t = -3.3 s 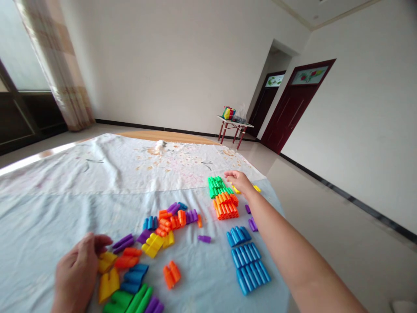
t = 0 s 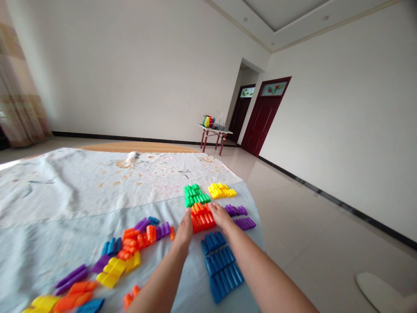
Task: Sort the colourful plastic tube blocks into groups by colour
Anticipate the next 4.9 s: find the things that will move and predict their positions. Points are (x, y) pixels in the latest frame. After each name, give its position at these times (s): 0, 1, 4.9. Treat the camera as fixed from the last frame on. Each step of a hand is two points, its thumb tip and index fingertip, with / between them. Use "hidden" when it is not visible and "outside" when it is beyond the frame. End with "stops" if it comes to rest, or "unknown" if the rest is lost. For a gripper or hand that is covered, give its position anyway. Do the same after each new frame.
purple tube block: (163, 230) (163, 230) (242, 210)
left hand: (189, 209)/(199, 209) outside/(38, 269) unknown
right hand: (209, 203)/(206, 210) (191, 206)/(187, 203) (249, 204)/(245, 204)

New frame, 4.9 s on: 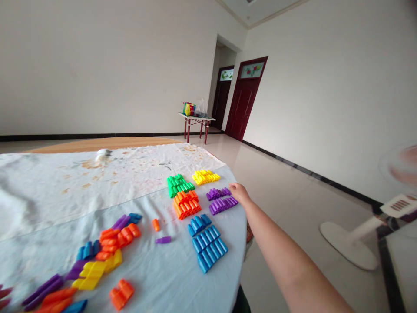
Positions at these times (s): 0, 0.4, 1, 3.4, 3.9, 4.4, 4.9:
orange two-tube block: (122, 294) (122, 294) (125, 299) (153, 233) (191, 206) (191, 208) hidden
right hand: (231, 186)/(227, 186) (209, 196)/(205, 194) outside/(104, 298) (158, 241)/(154, 232) (188, 209)/(185, 205) (188, 210)/(184, 207) (131, 259)/(124, 257)

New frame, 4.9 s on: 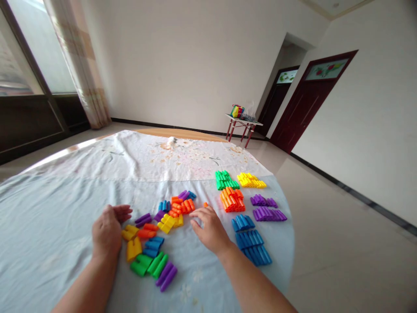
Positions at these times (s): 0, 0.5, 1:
yellow three-tube block: (166, 223) (165, 225) (181, 229)
right hand: (194, 222)/(189, 218) (172, 227)/(173, 220) (188, 237)/(187, 229)

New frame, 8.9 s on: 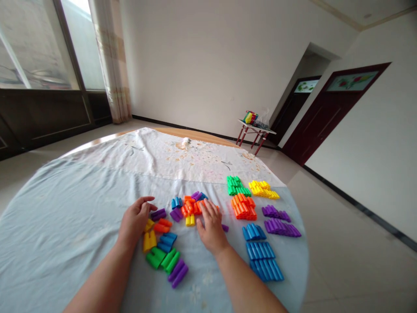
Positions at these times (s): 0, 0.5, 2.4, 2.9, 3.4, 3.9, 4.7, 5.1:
orange three-tube block: (199, 207) (201, 216) (199, 240) (254, 194) (251, 197) stops
orange three-tube block: (189, 209) (189, 209) (189, 209) (189, 209) (189, 209) (189, 209) (189, 209) (194, 217)
right hand: (199, 222)/(197, 204) (202, 224)/(199, 209) (201, 252)/(197, 235) (253, 198)/(253, 192) (251, 200)/(250, 193) (253, 194)/(251, 189) (198, 222)/(195, 213) (197, 224)/(194, 211)

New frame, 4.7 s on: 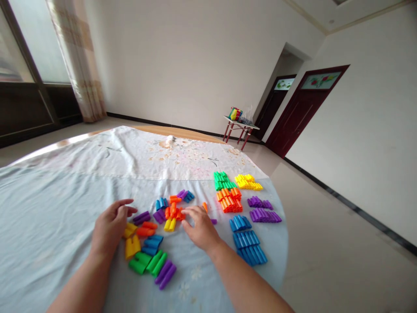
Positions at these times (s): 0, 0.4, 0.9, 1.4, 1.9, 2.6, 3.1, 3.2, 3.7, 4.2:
orange three-tube block: (179, 214) (180, 216) (184, 223) (182, 220) (187, 216) (223, 195) (232, 187) (232, 187) (232, 187) (236, 192)
left hand: (126, 208)/(133, 203) (126, 208)/(133, 203) (128, 207)/(135, 203) (174, 227)/(165, 230) (165, 216)/(161, 221) (136, 205)/(137, 209) stops
right hand: (184, 222)/(181, 213) (184, 223)/(180, 211) (187, 231)/(184, 215) (180, 229)/(182, 213) (187, 223)/(188, 209) (222, 201)/(217, 186) (234, 194)/(225, 183) (235, 194)/(225, 184) (235, 193)/(226, 185) (192, 226)/(184, 221)

